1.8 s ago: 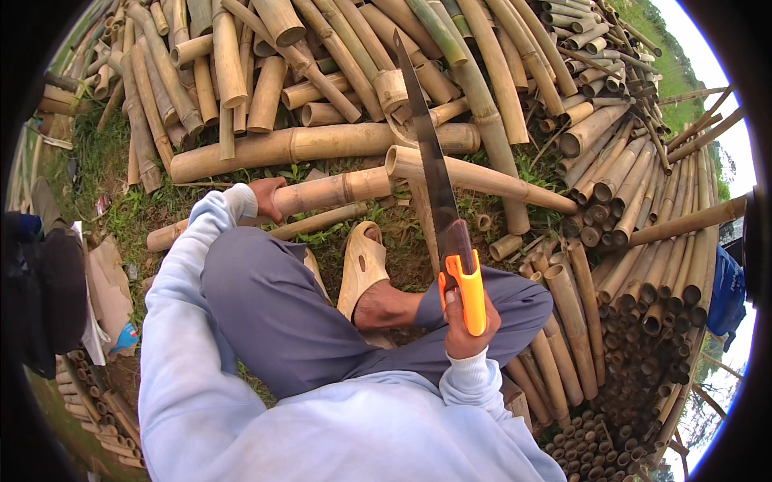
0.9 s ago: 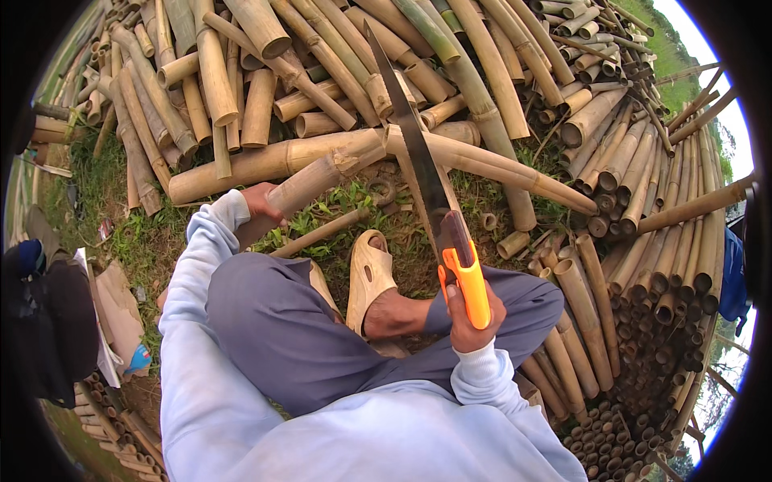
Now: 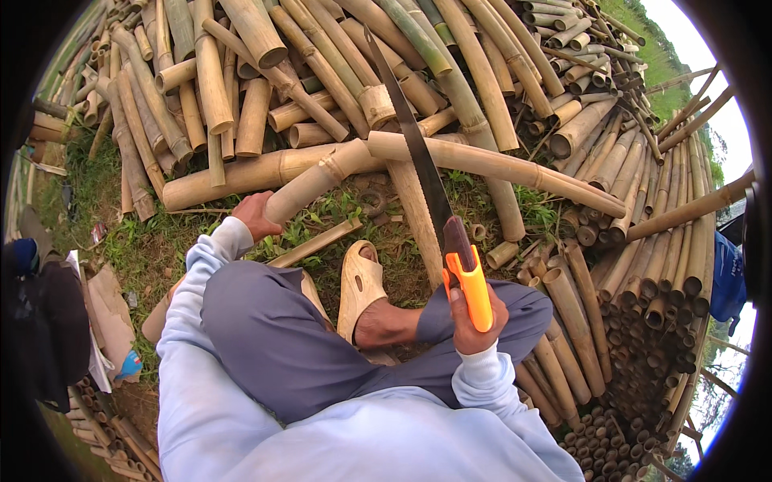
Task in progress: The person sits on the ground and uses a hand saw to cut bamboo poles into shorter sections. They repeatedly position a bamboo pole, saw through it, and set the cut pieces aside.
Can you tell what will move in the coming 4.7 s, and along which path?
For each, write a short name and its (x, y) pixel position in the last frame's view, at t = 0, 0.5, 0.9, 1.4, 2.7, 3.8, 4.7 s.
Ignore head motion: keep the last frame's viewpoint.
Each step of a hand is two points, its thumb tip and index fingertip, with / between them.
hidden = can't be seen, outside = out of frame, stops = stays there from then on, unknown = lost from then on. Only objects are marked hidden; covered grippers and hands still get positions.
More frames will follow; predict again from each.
hand saw with orange handle: (438, 200) (399, 184) (394, 188) (387, 201) (394, 202) (396, 206) (469, 208)
smooth bamboo section: (263, 217) (258, 213) (260, 214) (258, 221) (259, 221) (259, 226) (251, 198)
cracked bamboo section: (501, 166) (473, 182) (469, 183) (468, 187) (470, 177) (476, 198) (468, 178)
left hand: (276, 229)/(273, 202) (264, 228)/(266, 197) (270, 226)/(266, 194) (266, 237)/(265, 207) (277, 227)/(266, 202) (275, 236)/(269, 211) (280, 205)/(261, 173)
right hand: (452, 291)/(457, 279) (425, 273)/(429, 260) (416, 275)/(422, 271) (421, 289)/(427, 284) (418, 293)/(426, 293) (429, 279)/(432, 269) (502, 301)/(507, 291)

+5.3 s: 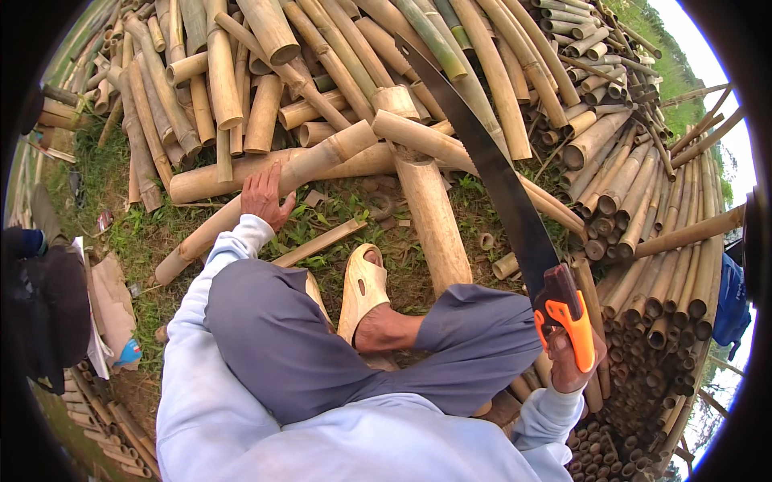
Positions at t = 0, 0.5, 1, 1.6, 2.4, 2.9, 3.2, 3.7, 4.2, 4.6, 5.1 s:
hand saw with orange handle: (525, 229) (495, 188) (491, 187) (487, 187) (482, 88) (449, 116) stops
smooth bamboo section: (262, 193) (254, 194) (253, 193) (241, 215) (246, 234) (240, 235) (243, 238) (253, 236) (260, 231) (268, 250) (265, 216)
cracked bamboo section: (482, 165) (448, 155) (446, 156) (449, 181) (464, 209) (446, 198) (463, 202) (486, 205) (495, 248) (485, 284) (510, 220)
left hand: (292, 194)/(279, 163) (277, 201)/(277, 175) (271, 202)/(275, 183) (252, 228)/(251, 197) (252, 247)/(251, 216) (250, 248)/(246, 217) (252, 244)/(249, 219) (265, 244)/(262, 213) (267, 239)/(264, 209) (277, 260)/(282, 230) (276, 226)/(276, 193)
right hand: (558, 339)/(557, 326) (520, 305)/(517, 295) (512, 296)/(511, 289) (500, 288)/(507, 268) (500, 167)/(503, 162) (442, 205)/(443, 160) (433, 215)/(424, 183) (447, 213)/(438, 182) (464, 266)/(457, 227) (463, 306)/(453, 274) (468, 232)/(466, 193)

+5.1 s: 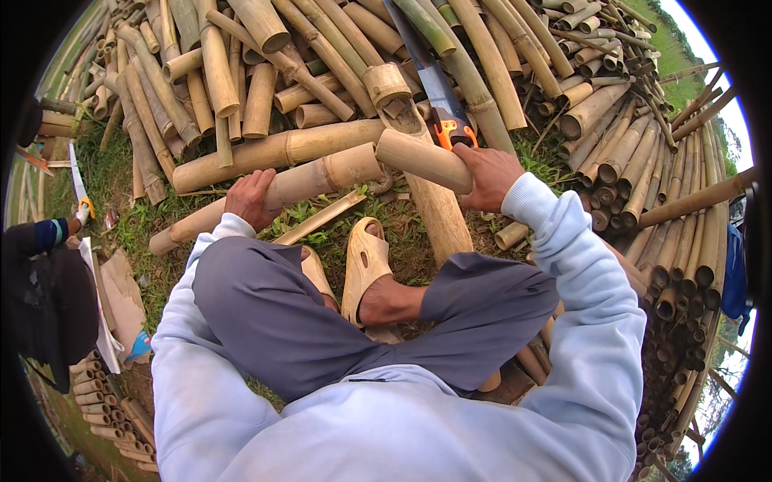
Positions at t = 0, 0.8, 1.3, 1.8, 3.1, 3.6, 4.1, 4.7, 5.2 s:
smooth bamboo section: (265, 195) (310, 195) (301, 191) (310, 194) (280, 212) (280, 212) (280, 212) (280, 212) (260, 215)
cracked bamboo section: (507, 187) (518, 186) (541, 167) (536, 168) (360, 26) (330, 73) (321, 92) (294, 149) (287, 157)
left hand: (277, 206)/(276, 173) (318, 209)/(320, 179) (308, 203)/(315, 176) (321, 211)/(325, 183) (386, 71)/(380, 48) (264, 33)/(279, 40) (288, 30)/(273, 56) (225, 136)/(236, 145) (219, 159)/(233, 165)
right hand: (465, 199)/(461, 162) (481, 192)/(476, 168) (485, 182)/(482, 159) (496, 191)/(488, 166) outside (467, 205)/(507, 136) (436, 257)/(460, 206) (397, 237)/(398, 206) (363, 222)/(361, 189)

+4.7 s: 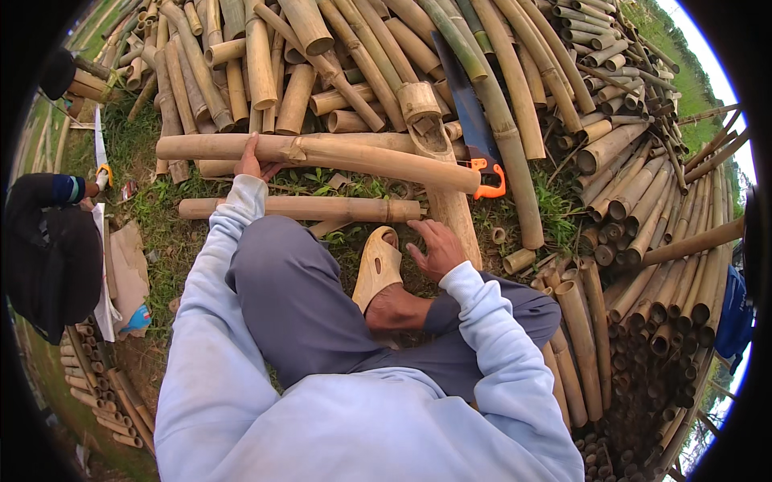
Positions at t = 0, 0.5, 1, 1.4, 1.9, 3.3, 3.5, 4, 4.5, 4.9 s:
smooth bamboo section: (299, 208) (279, 211) (283, 213) (283, 213) (283, 213) (614, 271) (602, 353) (583, 365) (595, 374) (595, 374)
cracked bamboo section: (320, 152) (311, 159) (297, 147) (353, 55) hidden hidden hidden hidden hidden hidden
left hand: (255, 130)/(264, 140) (246, 151)/(258, 159) (231, 120)/(247, 125) (280, 84)/(294, 73) (270, 299)/(230, 246) (221, 272)/(216, 244) (225, 262)/(219, 231) (229, 267)/(222, 231) (253, 277)/(239, 231) (202, 258)/(212, 252)
right hand: (408, 248)/(412, 219) (376, 231)/(378, 199) (399, 230)/(412, 182) (414, 222)/(439, 190) (340, 143)/(341, 124) (616, 324)/(637, 303) (593, 392)/(615, 376) (555, 375)/(585, 357) (548, 326)/(560, 313) (543, 226)/(549, 220)

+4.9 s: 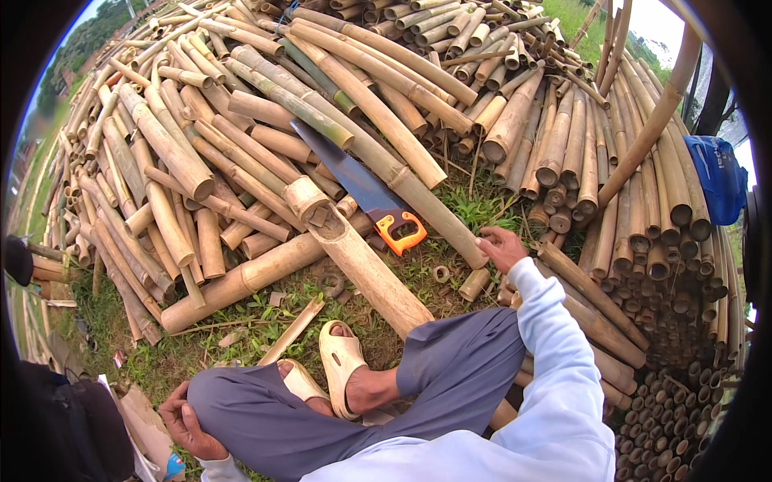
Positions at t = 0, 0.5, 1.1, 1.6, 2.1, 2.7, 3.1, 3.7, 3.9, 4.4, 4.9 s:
thick yellowish bamboo pole: (376, 111) (375, 104) (351, 105) (244, 188) (156, 236) (285, 271) (261, 311) (254, 306) (250, 319) (233, 335) (231, 339)
thin split bamboo strip: (282, 343) (282, 343) (282, 343) (282, 343) (282, 343) (282, 343) (282, 343) (256, 378) (259, 382) (246, 380) (223, 345)
left hand: (183, 406)/(190, 399) (185, 408)/(180, 389) (189, 405)/(196, 409) (224, 266)/(208, 254) (167, 239)/(145, 223) (229, 352)/(214, 325) (224, 356)/(213, 329) (274, 372)/(262, 359) (276, 374)/(268, 364) (253, 377)/(252, 359) (224, 343)/(224, 320)
right hand: (477, 242)/(483, 231) (416, 172)/(442, 152) (390, 165)/(387, 174) (314, 343)/(326, 302) (294, 294)/(300, 252) (423, 194)/(432, 185) (367, 250)/(365, 216) (364, 241)/(369, 211) (372, 260)/(360, 226) (345, 317)/(311, 282) (307, 316)/(279, 297)

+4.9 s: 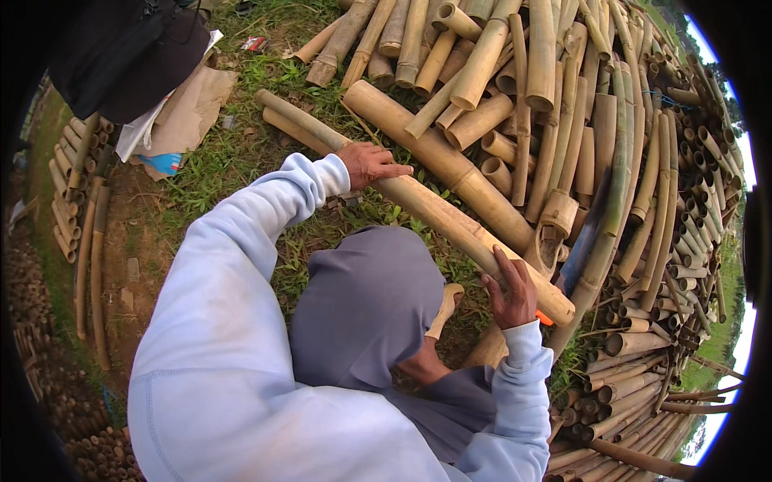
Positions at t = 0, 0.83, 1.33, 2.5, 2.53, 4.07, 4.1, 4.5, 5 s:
hand saw with orange handle: (579, 251) (579, 251) (579, 251) (577, 336) (574, 330) (543, 263) (548, 255) (527, 292) (523, 312)
thick yellowish bamboo pole: (428, 207) (445, 233) (465, 245) (456, 227) (458, 227) (464, 227) (464, 226) stops
thin split bamboo strip: (388, 181) (420, 191) (425, 193) (414, 187) (417, 186) (430, 194) (429, 192) stops
left hand: (378, 173)/(414, 169) (409, 208)/(419, 176) (404, 224)/(439, 187) (423, 222)/(443, 202) (427, 220)/(447, 200) (443, 228)/(463, 205) stops
right hand: (486, 279)/(498, 246) (494, 262)/(504, 242) (538, 337)/(547, 331) (545, 395)/(551, 387) (533, 395)/(540, 387) (487, 330)/(491, 333) (488, 327)/(491, 331) (472, 356)/(476, 357) (470, 372)/(477, 370)

